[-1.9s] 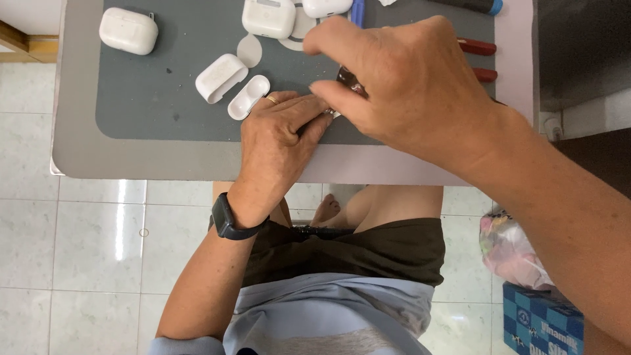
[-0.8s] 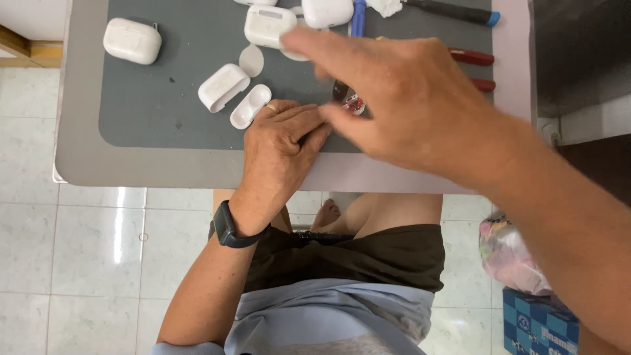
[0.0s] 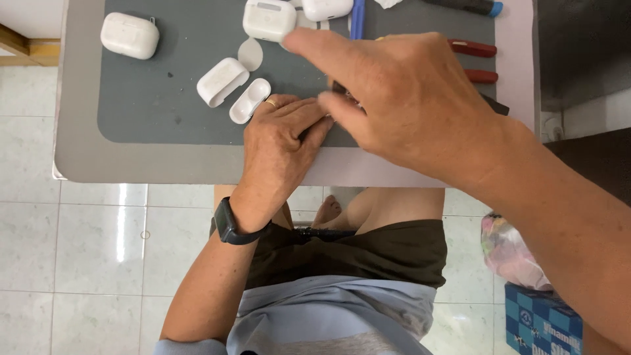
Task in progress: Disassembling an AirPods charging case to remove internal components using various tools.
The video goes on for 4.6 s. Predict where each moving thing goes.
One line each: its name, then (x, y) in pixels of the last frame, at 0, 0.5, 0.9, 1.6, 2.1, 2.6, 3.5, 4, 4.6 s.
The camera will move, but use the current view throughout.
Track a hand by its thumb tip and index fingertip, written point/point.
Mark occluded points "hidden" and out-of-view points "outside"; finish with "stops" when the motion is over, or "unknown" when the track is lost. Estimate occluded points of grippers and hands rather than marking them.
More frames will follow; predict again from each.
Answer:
black precision screwdriver: (338, 88) (345, 88) (364, 79) (401, 98) (439, 111) stops
AirPods case inner assembly with circuit board: (334, 116) (334, 116) (334, 117) (309, 113) (389, 127) (372, 100) (404, 97) (389, 73) (372, 75)
white AirPods case lid: (249, 101) (249, 101) (249, 101) (249, 101) (249, 101) (265, 94) (306, 99) (317, 100) (326, 99)
left hand: (327, 116)/(328, 116) (331, 116)/(335, 111) (327, 125)/(333, 104) (290, 119)/(301, 95) (375, 145)/(373, 118) (262, 114)/(260, 94) (294, 110)/(309, 86) (323, 112)/(319, 80) (337, 110)/(324, 74)
right hand: (330, 86)/(301, 43) (342, 87)/(304, 51) (348, 75)/(323, 35) (403, 116)/(389, 114) (397, 130)/(402, 100) (378, 103)/(389, 62) (394, 113)/(409, 81) (379, 87)/(400, 70) (385, 83)/(385, 65)

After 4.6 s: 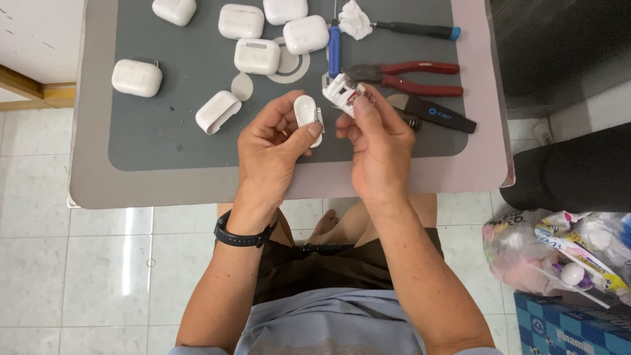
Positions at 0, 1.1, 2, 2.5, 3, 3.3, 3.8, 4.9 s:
AirPods case inner assembly with circuit board: (346, 96) (332, 105) (333, 110) (331, 118) (333, 114) (333, 109) (331, 116) (339, 114)
left hand: (318, 128)/(304, 98) (314, 119)/(304, 87) (324, 116)/(318, 95) (321, 119)/(320, 96) (321, 117)/(317, 95) (323, 119)/(314, 102) (315, 119)/(305, 106) (328, 114)/(319, 93)
right hand: (357, 102)/(358, 86) (333, 126)/(341, 111) (320, 133)/(335, 99) (322, 141)/(335, 105) (330, 135)/(339, 100) (327, 134)/(341, 100) (330, 139)/(345, 105) (340, 133)/(345, 100)

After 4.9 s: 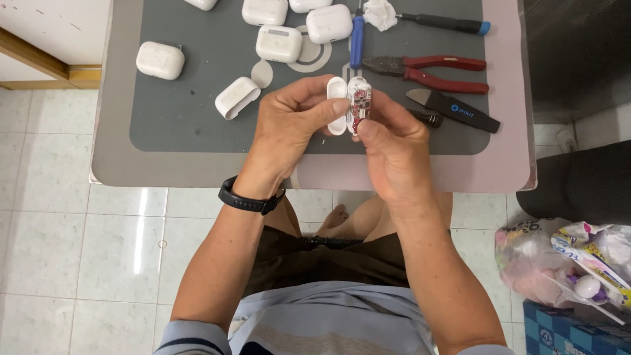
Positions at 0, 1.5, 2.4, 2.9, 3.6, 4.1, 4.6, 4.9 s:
AirPods case inner assembly with circuit board: (360, 105) (360, 104) (363, 104) (356, 107) (354, 106) (347, 108) (356, 112) (354, 110)
white AirPods case lid: (337, 105) (335, 104) (350, 107) (340, 108) (330, 106) (322, 105) (333, 109) (328, 109)
left hand: (349, 104)/(341, 82) (347, 113)/(340, 86) (346, 108)/(365, 104) (338, 115)/(334, 103) (350, 119)/(339, 91) (343, 118)/(331, 103) (340, 110)/(336, 110) (343, 112)/(328, 111)
right hand: (359, 124)/(367, 91) (353, 126)/(364, 95) (357, 121)/(359, 95) (352, 124)/(362, 94) (351, 124)/(361, 91) (347, 129)/(354, 94) (361, 121)/(361, 92) (357, 120)/(357, 96)

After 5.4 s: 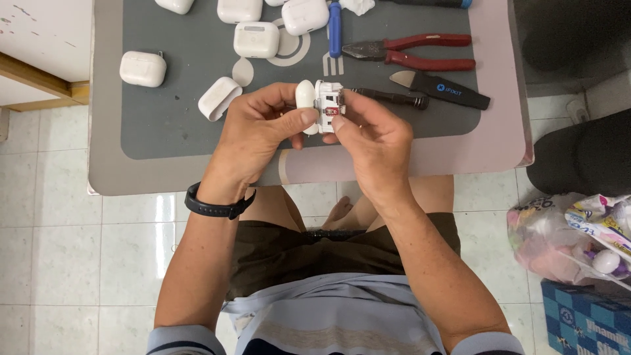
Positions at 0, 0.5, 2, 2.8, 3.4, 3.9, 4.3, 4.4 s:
AirPods case inner assembly with circuit board: (330, 106) (328, 104) (160, 121) (191, 124) (265, 132) (257, 106) (273, 129) (274, 127)
white AirPods case lid: (307, 106) (311, 108) (142, 125) (173, 126) (252, 117) (241, 98) (263, 119) (262, 118)
white AirPods case outer shell: (220, 99) (220, 99) (220, 99) (287, 124) (288, 142) (289, 138) stops
left hand: (315, 112)/(317, 99) (316, 119)/(313, 91) (155, 129)/(136, 106) (184, 141)/(160, 105) (250, 138)/(249, 103) (243, 115)/(235, 91) (261, 134)/(256, 113) (262, 133)/(255, 112)
right hand: (334, 117)/(337, 89) (332, 119)/(331, 85) (255, 110)/(219, 76) (283, 144)/(280, 114) (284, 154)/(284, 149) (287, 150)/(283, 147) stops

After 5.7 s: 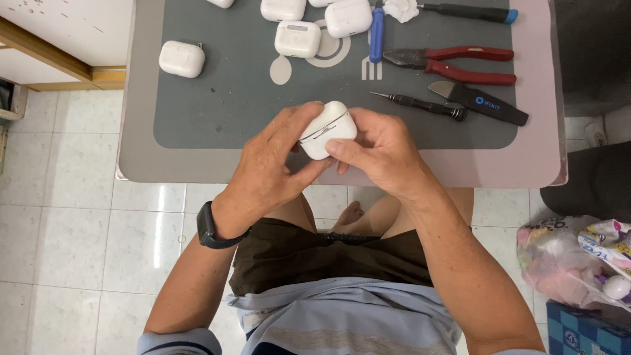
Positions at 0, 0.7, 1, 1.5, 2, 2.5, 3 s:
left hand: (326, 154)/(322, 108) (326, 158)/(320, 112) (329, 155)/(325, 117) (326, 149)/(325, 108) (300, 111)/(307, 98) (311, 130)/(314, 104) (307, 133)/(320, 112)
right hand: (328, 145)/(322, 135) (339, 145)/(340, 123) (333, 145)/(348, 134) (337, 154)/(334, 106) (331, 149)/(332, 119) (337, 149)/(340, 122) (339, 146)/(341, 123)

